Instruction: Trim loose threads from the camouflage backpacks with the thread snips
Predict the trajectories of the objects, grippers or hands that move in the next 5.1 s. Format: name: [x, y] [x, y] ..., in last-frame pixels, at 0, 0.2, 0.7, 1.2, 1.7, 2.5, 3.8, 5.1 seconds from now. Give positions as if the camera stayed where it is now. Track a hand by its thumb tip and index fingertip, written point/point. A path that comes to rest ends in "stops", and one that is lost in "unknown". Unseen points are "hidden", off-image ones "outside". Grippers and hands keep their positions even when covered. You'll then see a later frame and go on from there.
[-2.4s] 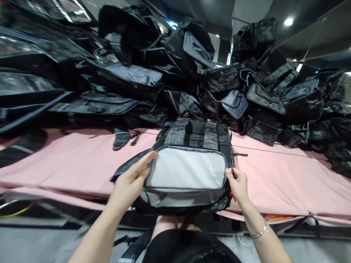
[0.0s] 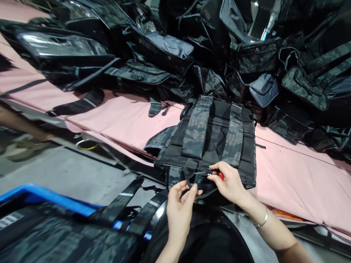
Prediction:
camouflage backpack: [208, 145] [209, 144] [209, 143] [210, 143] [213, 142] [215, 141] [215, 142] hidden
red-handled thread snips: [212, 173] [213, 175] [210, 176] [231, 171] [242, 191] [240, 190] [238, 192] [270, 179]
left hand: [197, 186]/[188, 182] [196, 185]/[195, 181] [197, 185]/[196, 180] [196, 186]/[189, 176] [219, 183]/[218, 182] [218, 186]/[216, 184] [223, 188]/[216, 183] unknown
right hand: [211, 175]/[209, 172] [212, 176]/[210, 174] [211, 176]/[210, 178] [230, 172]/[229, 169] [237, 193]/[240, 188] [235, 191]/[237, 191] [235, 193]/[235, 194] [263, 175]/[254, 178]

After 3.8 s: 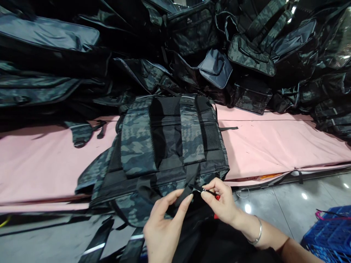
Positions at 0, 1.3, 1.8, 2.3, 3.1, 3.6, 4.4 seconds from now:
camouflage backpack: [162, 151] hidden [127, 166] [155, 157] [159, 159] [158, 164] [159, 164]
red-handled thread snips: [207, 191] [235, 163] [216, 138] [211, 191] [228, 177] [213, 187] [212, 181]
right hand: [202, 195]/[205, 195] [227, 163]/[221, 169] [215, 139]/[209, 134] [213, 199]/[202, 192] [225, 173]/[222, 178] [213, 180]/[210, 190] [201, 180]/[202, 191]

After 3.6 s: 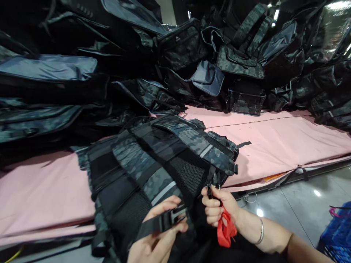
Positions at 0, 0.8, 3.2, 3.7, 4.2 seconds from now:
camouflage backpack: [156, 179] [156, 179] [166, 178] [157, 182] [159, 180]
red-handled thread snips: [212, 195] [210, 189] [233, 182] [197, 231] [181, 246]
right hand: [211, 188]/[210, 198] [198, 189]/[201, 200] [227, 185]/[224, 181] [194, 240]/[185, 227] [181, 249]/[175, 243]

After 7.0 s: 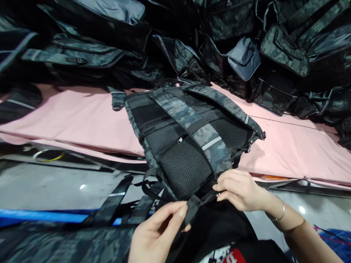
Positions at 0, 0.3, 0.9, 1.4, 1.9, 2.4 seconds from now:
red-handled thread snips: [218, 193] [216, 195] [218, 188] [214, 191] [208, 187] [206, 193]
left hand: [186, 212]/[187, 211] [188, 210]/[189, 209] [174, 225]/[173, 225] [178, 207]/[182, 204] [174, 208]/[175, 208] [178, 209]/[182, 207]
right hand: [218, 198]/[216, 192] [217, 201]/[215, 195] [218, 194]/[217, 189] [215, 199]/[212, 190] [207, 193]/[206, 184] [196, 201]/[195, 187]

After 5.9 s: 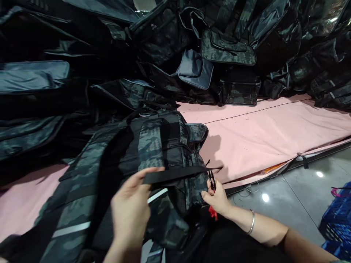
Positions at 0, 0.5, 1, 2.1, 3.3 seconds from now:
camouflage backpack: [121, 183] [125, 185] hidden [120, 196] [114, 201]
red-handled thread snips: [212, 183] [217, 160] [217, 198] [199, 231] [201, 216]
right hand: [203, 193]/[209, 188] [209, 169]/[214, 165] [212, 202]/[211, 193] [195, 244]/[194, 229] [197, 234]/[193, 222]

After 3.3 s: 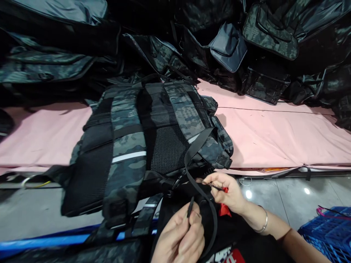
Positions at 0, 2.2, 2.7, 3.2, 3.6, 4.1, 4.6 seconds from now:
camouflage backpack: [147, 145] hidden [168, 117] [176, 115] [177, 115] [179, 114] [166, 115]
red-handled thread snips: [215, 186] [212, 182] [234, 163] [232, 157] [230, 155] [231, 159] [231, 160]
right hand: [212, 199]/[205, 189] [203, 186]/[205, 168] [232, 167]/[231, 164] [230, 158]/[230, 157] [228, 155]/[226, 155] [229, 160]/[228, 160] [229, 161]/[228, 160]

